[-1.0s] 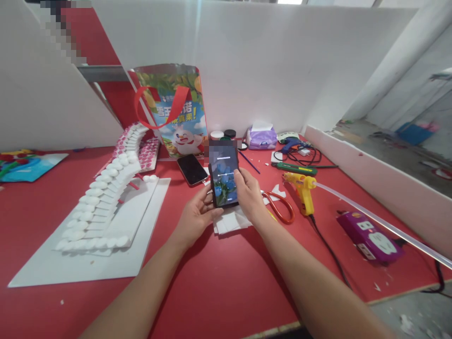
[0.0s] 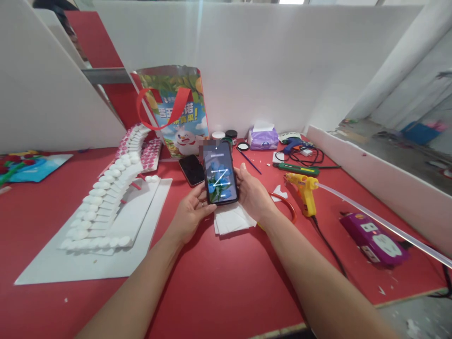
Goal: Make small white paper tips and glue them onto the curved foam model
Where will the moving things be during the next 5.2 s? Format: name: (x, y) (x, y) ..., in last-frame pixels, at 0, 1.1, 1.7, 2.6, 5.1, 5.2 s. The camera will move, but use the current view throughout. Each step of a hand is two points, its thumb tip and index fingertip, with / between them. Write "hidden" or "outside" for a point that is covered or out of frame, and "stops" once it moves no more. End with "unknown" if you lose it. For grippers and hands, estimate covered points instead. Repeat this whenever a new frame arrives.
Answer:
smartphone with lit timer screen: (220, 172) (221, 173) (221, 174) (223, 175) hidden (258, 146)
right hand: (239, 159)/(220, 173) (242, 157)/(219, 167) (242, 158)/(220, 168) (233, 168)/(230, 173) unknown

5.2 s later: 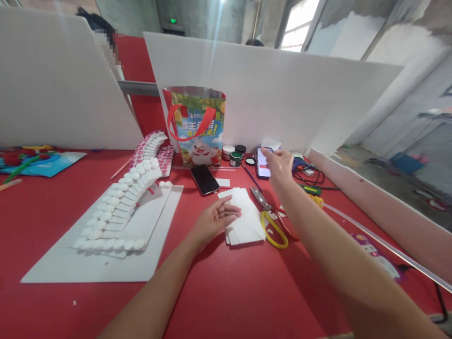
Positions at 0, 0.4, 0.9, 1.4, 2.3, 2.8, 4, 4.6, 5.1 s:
left hand: (241, 215)/(235, 197) (231, 204)/(232, 194) (241, 213)/(244, 205) (228, 204)/(226, 200) (229, 209)/(233, 211) (219, 198)/(213, 207) (263, 246)/(278, 230) (254, 235)/(248, 236) (228, 211)/(228, 210)
right hand: (263, 149)/(268, 156) (247, 201)/(259, 215) (253, 189)/(262, 219) (254, 195)/(262, 204) (236, 210)/(229, 213) (223, 225)/(215, 200) (263, 188)/(258, 183) (250, 207)/(253, 202) (235, 217)/(241, 207)

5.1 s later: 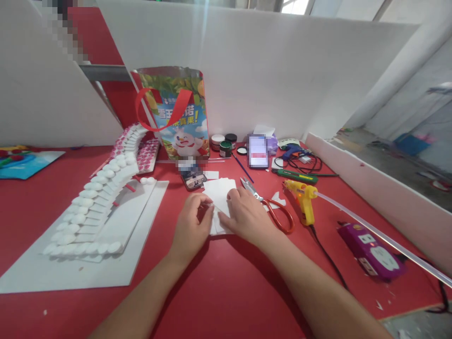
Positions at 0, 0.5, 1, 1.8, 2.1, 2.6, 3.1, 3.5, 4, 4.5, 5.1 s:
white paper sheet: (222, 204) (237, 177) (215, 224) (222, 219) (228, 219) (231, 223) (231, 223) (228, 227) (233, 242) (234, 244) (235, 231)
left hand: (211, 206)/(212, 205) (207, 197)/(205, 195) (210, 199)/(201, 186) (206, 192)/(205, 187) (210, 197)/(211, 196) (203, 198)/(207, 196) (202, 198)/(210, 199) (214, 203)/(213, 205) (223, 209)/(216, 221) (219, 209)/(212, 218) (221, 209)/(219, 203)
right hand: (221, 212)/(229, 201) (244, 184)/(242, 190) (228, 194)/(239, 198) (220, 195)/(227, 203) (223, 206)/(234, 206) (233, 205)/(223, 199) (235, 205)/(229, 204) (235, 206)/(227, 208) (214, 208)/(230, 220) (230, 195)/(226, 201) (223, 218)/(232, 217)

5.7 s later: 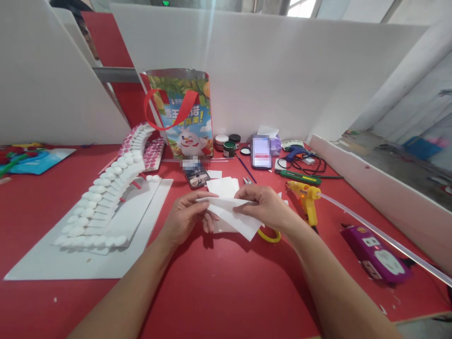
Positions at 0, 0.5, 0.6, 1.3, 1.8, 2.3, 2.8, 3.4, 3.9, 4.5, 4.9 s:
white paper sheet: (235, 216) (241, 229) (240, 231) (257, 227) (254, 225) (225, 218) (256, 228) (233, 214) (229, 212) (228, 209) (243, 235)
left hand: (213, 202)/(216, 198) (218, 211)/(220, 217) (218, 210)/(221, 216) (219, 213)/(238, 202) (214, 214)/(221, 222) (221, 212)/(214, 226) (217, 214)/(227, 211) (221, 213)/(213, 229) (221, 207)/(214, 223) (219, 210)/(215, 223) (217, 212)/(221, 208)
right hand: (235, 209)/(237, 206) (221, 202)/(219, 213) (215, 212)/(217, 224) (228, 207)/(234, 215) (225, 216)/(236, 222) (226, 219)/(228, 224) (231, 213)/(235, 218) (227, 217)/(229, 224) (222, 213)/(224, 214) stops

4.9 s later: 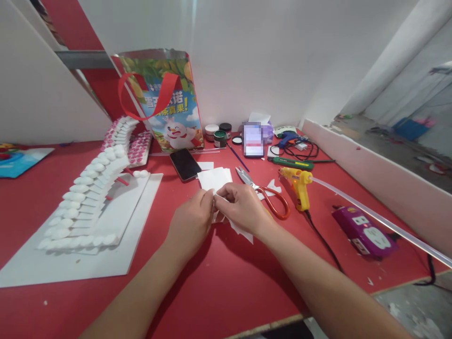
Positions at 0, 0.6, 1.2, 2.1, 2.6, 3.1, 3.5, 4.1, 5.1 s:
white paper sheet: (237, 223) (222, 207) (230, 217) (226, 226) (227, 226) (231, 224) (231, 220) stops
left hand: (210, 202)/(214, 199) (212, 196)/(220, 194) (204, 194)/(212, 195) (205, 194)/(210, 198) (209, 199)/(216, 187) (212, 196)/(217, 198) (210, 195)/(215, 198) (209, 193)/(212, 192) (213, 198)/(220, 195)
right hand: (216, 200)/(218, 206) (215, 196)/(215, 204) (212, 186)/(213, 196) (208, 195)/(214, 201) (211, 193)/(216, 197) (213, 196)/(213, 201) (214, 194)/(217, 199) (203, 194)/(219, 198) (215, 197)/(219, 204)

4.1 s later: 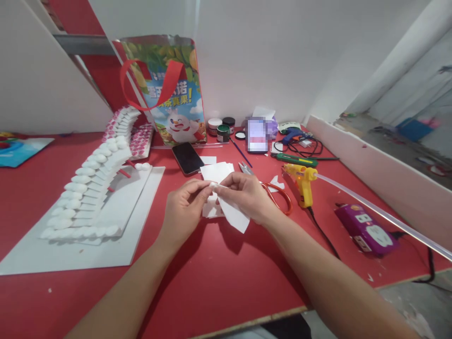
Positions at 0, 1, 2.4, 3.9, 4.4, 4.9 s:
white paper sheet: (232, 210) (233, 212) (225, 194) (227, 197) (229, 192) (231, 198)
right hand: (208, 188)/(223, 192) (219, 192)/(223, 198) (218, 190)/(223, 197) (210, 187)/(222, 200) (217, 192)/(221, 200) (226, 168)/(214, 185)

